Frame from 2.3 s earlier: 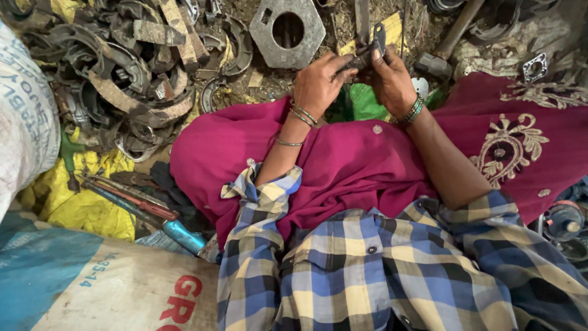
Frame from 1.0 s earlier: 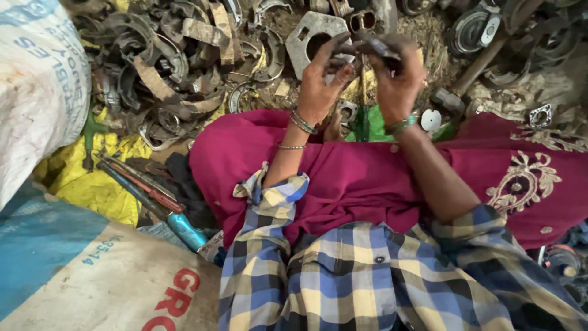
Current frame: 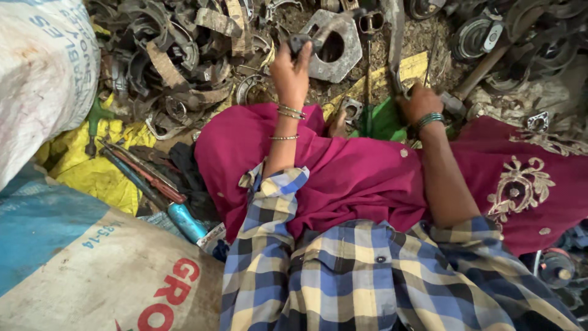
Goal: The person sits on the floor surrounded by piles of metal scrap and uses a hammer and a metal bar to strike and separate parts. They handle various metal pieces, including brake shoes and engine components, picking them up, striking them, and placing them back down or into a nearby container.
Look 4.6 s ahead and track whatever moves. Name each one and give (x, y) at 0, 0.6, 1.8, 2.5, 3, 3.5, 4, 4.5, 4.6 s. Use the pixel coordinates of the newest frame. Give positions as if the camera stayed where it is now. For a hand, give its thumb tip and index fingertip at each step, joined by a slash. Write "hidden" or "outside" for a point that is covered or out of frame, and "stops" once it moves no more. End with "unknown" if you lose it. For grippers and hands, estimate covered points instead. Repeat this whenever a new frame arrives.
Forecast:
long flat metal bar: (396, 39) (395, 39) (324, 47) (354, 34) (347, 30) (327, 37) (331, 35) (325, 35) (333, 31)
small dark metal lever part: (308, 40) (286, 34) (303, 40) (305, 41) (304, 40) (306, 38) (305, 39) (306, 37) (301, 39)
left hand: (310, 40)/(305, 41) (295, 34)/(284, 35) (308, 49)/(304, 31) (310, 48)/(302, 32) (312, 45)/(302, 30) (312, 44)/(305, 29) (314, 45)/(304, 30) (310, 44)/(299, 31) (310, 43)/(299, 31)
right hand: (391, 94)/(411, 90) (391, 90)/(387, 92) (354, 104)/(360, 96) (365, 92)/(379, 77) (364, 92)/(374, 82) (356, 97)/(367, 85) (363, 91)/(374, 82) (362, 91)/(371, 82) (358, 93)/(368, 84)

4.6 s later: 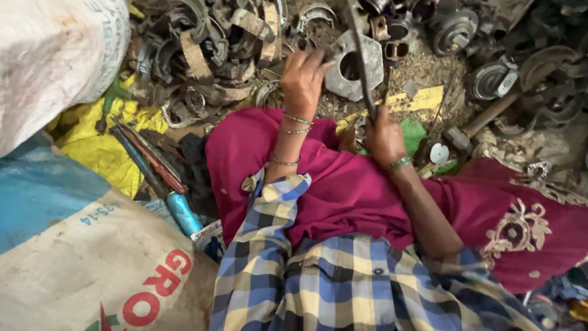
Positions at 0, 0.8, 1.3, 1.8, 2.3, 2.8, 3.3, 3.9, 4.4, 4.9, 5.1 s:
long flat metal bar: (360, 53) (471, 61) (467, 61) (473, 58) (431, 47) (401, 50) (393, 52) (491, 52) (431, 44) (401, 47) (501, 85)
left hand: (332, 60)/(325, 47) (329, 58)/(320, 43) (330, 59)/(321, 43) (331, 59)/(323, 43) (328, 58)/(318, 46) (322, 57)/(312, 44) (322, 56)/(312, 45) (328, 58)/(318, 44) stops
right hand: (369, 114)/(379, 108) (393, 103)/(408, 95) (389, 107)/(406, 99) (401, 104)/(414, 96) (393, 104)/(407, 95) (380, 108)/(392, 102) (380, 103)/(392, 97) (409, 95)/(421, 87) (394, 93)/(408, 89) (384, 95)/(400, 85) (402, 92)/(411, 85)

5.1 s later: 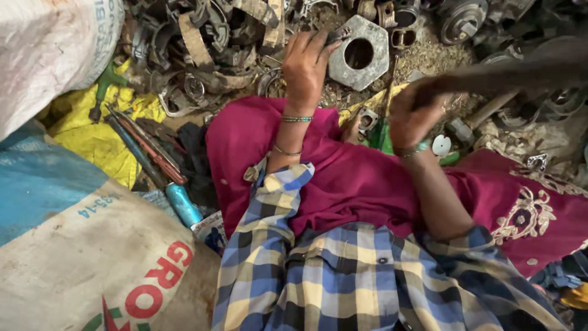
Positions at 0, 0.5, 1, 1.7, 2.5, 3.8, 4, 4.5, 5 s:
long flat metal bar: (505, 76) (526, 70) (479, 22) (516, 70) (395, 26) (425, 36) (359, 36) (358, 40) (363, 40)
small dark metal lever part: (333, 37) (333, 36) (331, 38) (330, 38) (324, 37) (320, 36) stops
left hand: (335, 46)/(325, 32) (335, 46)/(325, 30) (332, 48)/(323, 33) (329, 46)/(320, 30) (320, 39)/(310, 28) (316, 40)/(305, 26) (316, 38)/(305, 24) stops
right hand: (405, 81)/(414, 74) (436, 82)/(455, 67) (412, 80)/(427, 73) (410, 83)/(426, 73) (378, 87)/(392, 83) (382, 80)/(397, 74) (369, 89)/(381, 82) stops

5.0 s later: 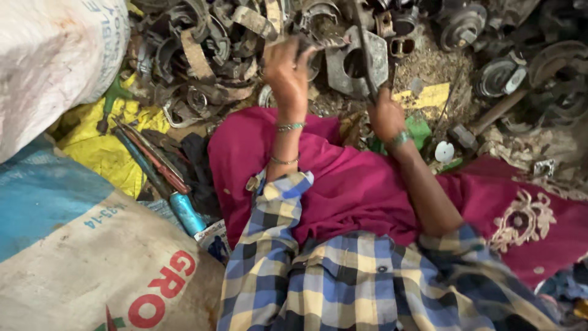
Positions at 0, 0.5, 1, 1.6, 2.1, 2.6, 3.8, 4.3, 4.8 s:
long flat metal bar: (364, 48) (365, 47) (364, 42) (387, 46) (364, 46) (407, 39) (409, 60) (420, 64) (420, 64)
small dark metal lever part: (318, 44) (316, 44) (313, 44) (311, 45) (310, 44) (311, 43) (344, 88) (378, 61) (343, 84)
left hand: (313, 46)/(303, 33) (308, 46)/(297, 34) (302, 47)/(291, 34) (298, 48)/(286, 34) (294, 48)/(283, 33) (292, 41)/(280, 29) (335, 101)/(324, 89) (339, 96)/(338, 83) (346, 82)/(343, 79)
right hand: (367, 94)/(380, 88) (363, 94)/(377, 87) (360, 90)/(374, 82) (373, 88)/(390, 79) (359, 88)/(373, 79) (384, 85)/(397, 81) (363, 73)/(358, 66) (378, 77)/(383, 65) (346, 111)/(358, 88)

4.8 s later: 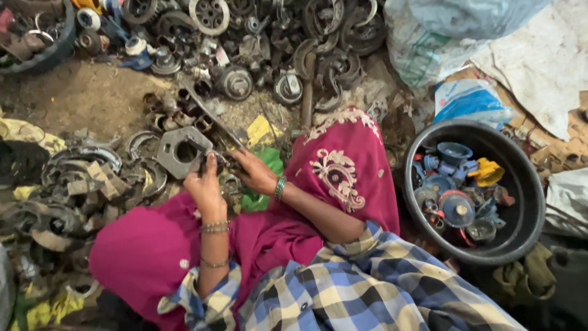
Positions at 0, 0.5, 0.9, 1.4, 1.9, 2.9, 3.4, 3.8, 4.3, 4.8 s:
small dark metal lever part: (211, 158) (221, 154) (227, 165) (239, 172) (231, 170) (221, 174) (258, 157) (267, 152) (261, 153) (242, 166)
left hand: (212, 155)/(211, 155) (217, 150)/(220, 157) (220, 153)/(225, 157) (221, 157)/(231, 156) (216, 157)/(225, 160) (213, 161)/(225, 167) (258, 166)/(255, 161) (265, 170)/(267, 171) (256, 162)/(262, 166) (236, 161)/(247, 160)
right hand: (231, 172)/(225, 152) (233, 173)/(239, 165) (234, 178)/(235, 172) (247, 177)/(240, 182) (247, 198)/(249, 175) (240, 191)/(242, 182) (261, 153)/(255, 156) (268, 143)/(264, 141) (252, 147)/(252, 149) (223, 163)/(231, 174)

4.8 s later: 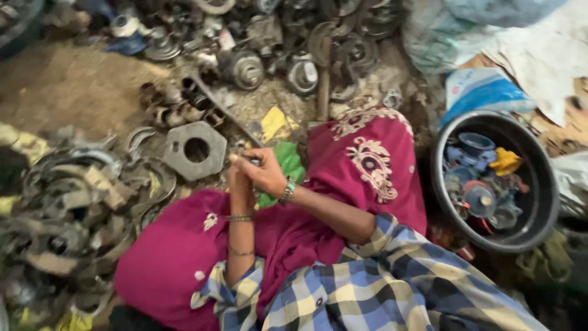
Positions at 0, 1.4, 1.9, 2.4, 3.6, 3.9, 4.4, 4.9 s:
small dark metal lever part: (248, 160) (226, 183) (225, 178) (229, 178) (255, 135) (259, 130) (310, 132) (317, 111)
left hand: (239, 154)/(250, 152) (243, 177)/(242, 165) (236, 186)/(230, 167) (233, 161)/(233, 170) (257, 161)/(260, 181) (270, 166)/(275, 180) (292, 181)/(290, 186) (267, 186)/(260, 185)
right hand: (232, 159)/(240, 170) (215, 213)/(219, 206) (221, 219)/(225, 212) (223, 202)/(230, 195) (248, 115)/(251, 136) (250, 111)/(255, 131) (313, 83)/(309, 87) (310, 93)/(310, 104)

